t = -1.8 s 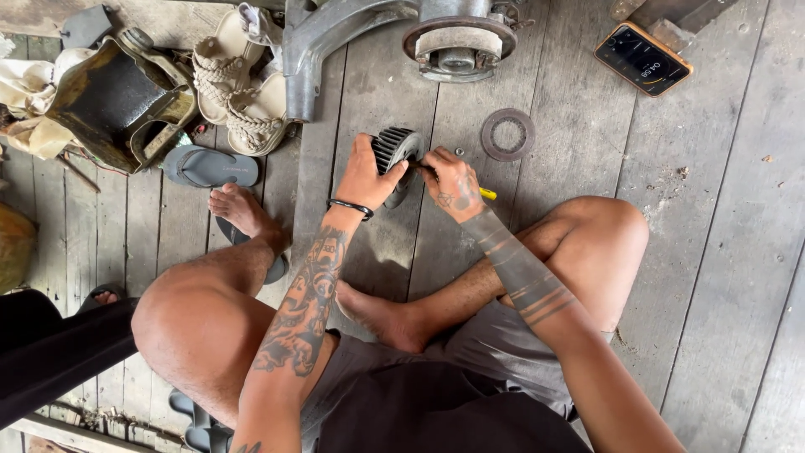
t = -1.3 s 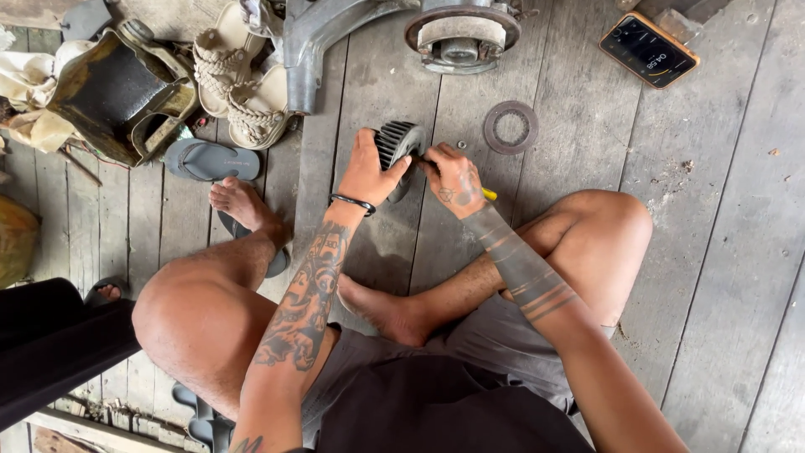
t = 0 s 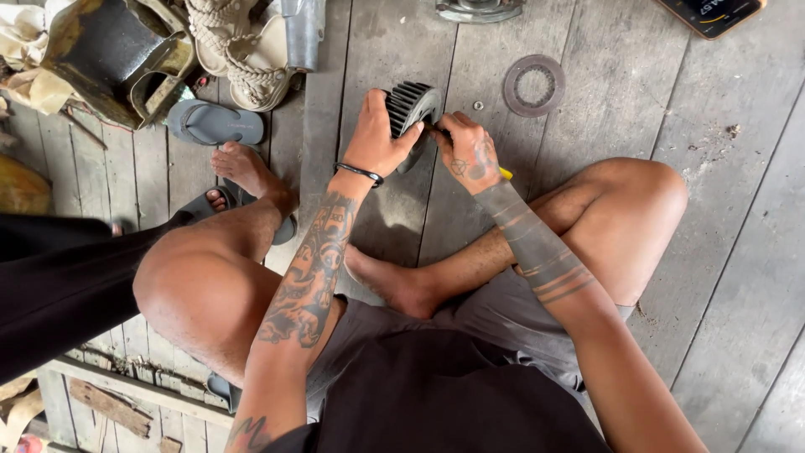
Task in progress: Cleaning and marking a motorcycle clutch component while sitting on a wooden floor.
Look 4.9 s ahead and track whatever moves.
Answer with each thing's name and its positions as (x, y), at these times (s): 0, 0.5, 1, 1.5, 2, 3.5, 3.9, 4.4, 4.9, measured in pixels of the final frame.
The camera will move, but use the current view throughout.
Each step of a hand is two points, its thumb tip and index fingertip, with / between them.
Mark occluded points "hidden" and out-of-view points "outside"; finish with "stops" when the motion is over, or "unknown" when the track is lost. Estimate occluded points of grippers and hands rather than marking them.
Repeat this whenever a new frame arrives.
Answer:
round finned metal clutch pulley: (414, 120) (414, 117) (416, 118) (417, 120) (413, 122) (408, 124) (405, 127) (410, 121) (396, 124)
yellow toothbrush: (468, 150) (468, 153) (457, 154) (474, 150) (468, 152) (449, 153) (473, 143) (462, 147) (454, 142)
left hand: (419, 128)/(387, 100) (416, 122)/(388, 100) (418, 123)/(392, 101) (419, 128)/(390, 101) (420, 134)/(389, 104) (412, 138)/(384, 105) (406, 127)/(375, 99) (415, 129)/(384, 96) (392, 118)/(362, 99)
right hand: (436, 135)/(436, 138) (440, 136)/(442, 134) (433, 146)/(437, 149) (436, 141)/(442, 140) (429, 140)/(438, 146) (426, 140)/(433, 143) (460, 140)/(459, 138) (443, 145)/(442, 140) (425, 138)/(427, 140)

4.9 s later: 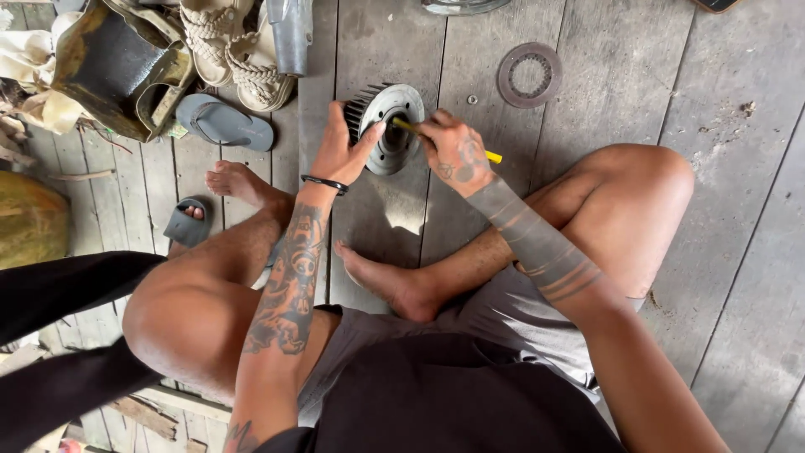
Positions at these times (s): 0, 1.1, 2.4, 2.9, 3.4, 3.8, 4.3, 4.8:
yellow toothbrush: (448, 141) (441, 150) (436, 154) (458, 138) (434, 162) (431, 161) (438, 160) (450, 162)
right hand: (419, 139)/(421, 141) (425, 144)/(422, 152) (414, 147)/(416, 149) (427, 134)/(424, 132) (412, 158)/(413, 155) stops

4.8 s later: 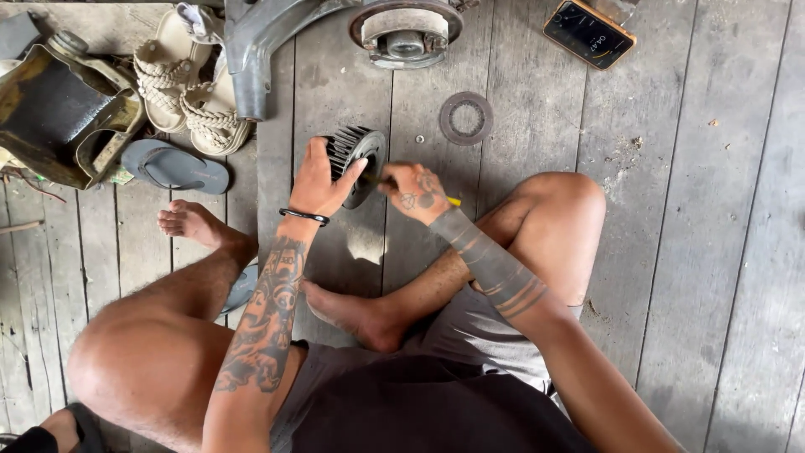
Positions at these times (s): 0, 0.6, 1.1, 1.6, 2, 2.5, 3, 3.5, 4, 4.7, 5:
round finned metal clutch pulley: (358, 164) (356, 165) (344, 164) (340, 160) (348, 166) (344, 185) (344, 185) (344, 185) (344, 185) (353, 206) (352, 181)
yellow toothbrush: (415, 191) (405, 193) (498, 128) (496, 144) (497, 141) (476, 157) (467, 188) (469, 228) (469, 161) (448, 170) (449, 169)
left hand: (362, 162)/(329, 144) (358, 161)/(327, 146) (338, 154)/(308, 147) (310, 151)/(304, 163) (307, 159)/(306, 169) (229, 269)/(191, 247) outside (196, 332)/(144, 286) (298, 162)/(296, 158) (355, 170)/(340, 174) (347, 166)/(327, 160)
right hand: (376, 186)/(382, 188) (377, 186)/(382, 191) (476, 127)/(484, 117) (470, 142)/(474, 127) (473, 131)/(484, 110) (459, 154)/(467, 148) (451, 188)/(454, 171) (453, 228)/(452, 215) (455, 152)/(454, 149) (430, 165)/(428, 162) (430, 168)/(428, 162)

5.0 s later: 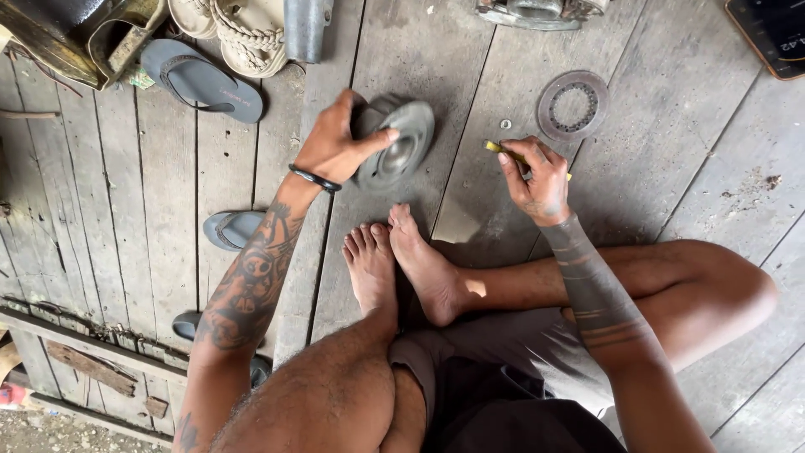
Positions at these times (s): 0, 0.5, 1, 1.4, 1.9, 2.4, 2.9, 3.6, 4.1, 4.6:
round finned metal clutch pulley: (394, 141) (422, 126) (417, 132) (413, 129) (412, 133) (410, 131) (408, 131) stops
yellow toothbrush: (528, 161) (485, 178) (471, 173) (460, 180) (465, 172) (462, 168) (459, 170) (453, 181) (450, 179) (450, 169)
left hand: (395, 136)/(367, 117) (423, 131)/(393, 105) (428, 138)/(390, 120) (427, 132)/(389, 118) (426, 128)/(391, 117) (423, 126)/(389, 114) (417, 124)/(385, 113) (410, 121)/(379, 115) (416, 125)/(381, 117) (418, 128)/(384, 119)
right hand: (502, 154)/(501, 145) (469, 174)/(465, 154) (449, 167)/(440, 158) (441, 166)/(432, 160) (447, 164)/(436, 154) (442, 167)/(435, 149) (439, 167)/(431, 151) (435, 175)/(426, 155) (430, 172)/(424, 153) (431, 166)/(426, 145)

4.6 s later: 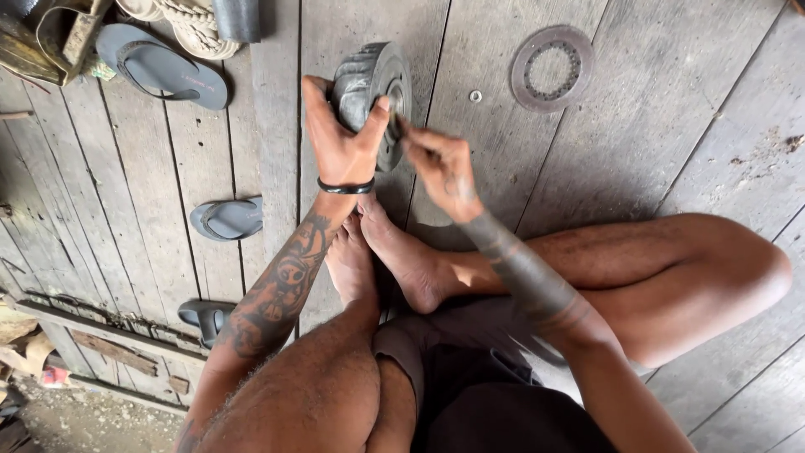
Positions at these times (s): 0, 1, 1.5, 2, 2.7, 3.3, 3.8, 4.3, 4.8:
round finned metal clutch pulley: (375, 102) (373, 121) (372, 118) (376, 117) (374, 119) (373, 114) stops
yellow toothbrush: (430, 145) (444, 159) (443, 164) (442, 170) (452, 150) (434, 166) (445, 147) (449, 143) (442, 150)
left hand: (382, 104)/(343, 96) (370, 121)/(335, 118) (367, 118)/(331, 117) (376, 118)/(336, 113) (371, 122)/(333, 109) (371, 112)/(337, 104) (349, 99)/(324, 93) (345, 104)/(326, 90) (357, 105)/(330, 90)
right hand: (408, 143)/(401, 119) (419, 149)/(402, 137) (417, 154)/(398, 143) (416, 157)/(400, 146) (427, 136)/(423, 119) (416, 145)/(418, 146) (415, 143)/(421, 141) (423, 137)/(430, 136) (411, 144)/(417, 141)

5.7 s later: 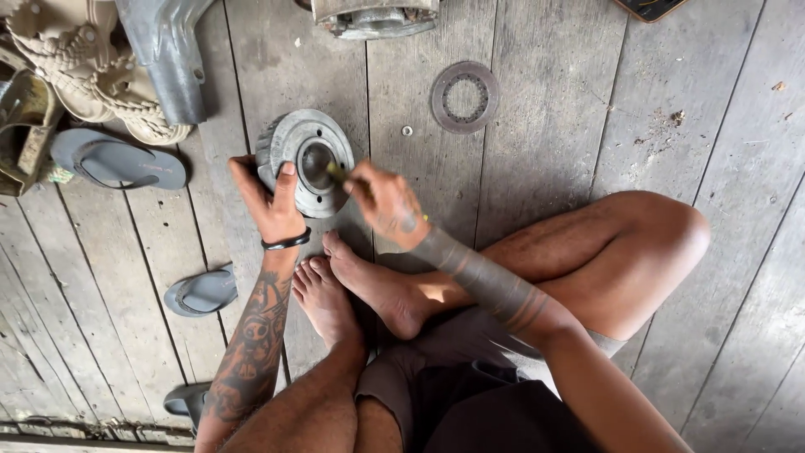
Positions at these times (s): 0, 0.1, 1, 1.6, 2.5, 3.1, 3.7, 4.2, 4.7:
round finned metal clutch pulley: (307, 162) (307, 159) (306, 157) (287, 125) (308, 43) (308, 43) (308, 43) (344, 81) (356, 95)
yellow toothbrush: (371, 195) (357, 206) (374, 182) (404, 182) (783, 196) (738, 296) outside (369, 43) (383, 50)
left hand: (291, 160)/(262, 159) (294, 159)/(263, 159) (288, 156)/(245, 148) (238, 157)/(225, 147) (90, 381)/(44, 334) outside (256, 23)/outside (253, 15)/(244, 7) (268, 28)/(261, 21)
right hand: (348, 185)/(352, 180) (340, 197)/(344, 193) (350, 185)/(355, 184) (385, 185)/(389, 177) (731, 181)/(773, 190) (592, 273)/(624, 258) outside (322, 60)/(329, 60) (339, 55)/(352, 59)

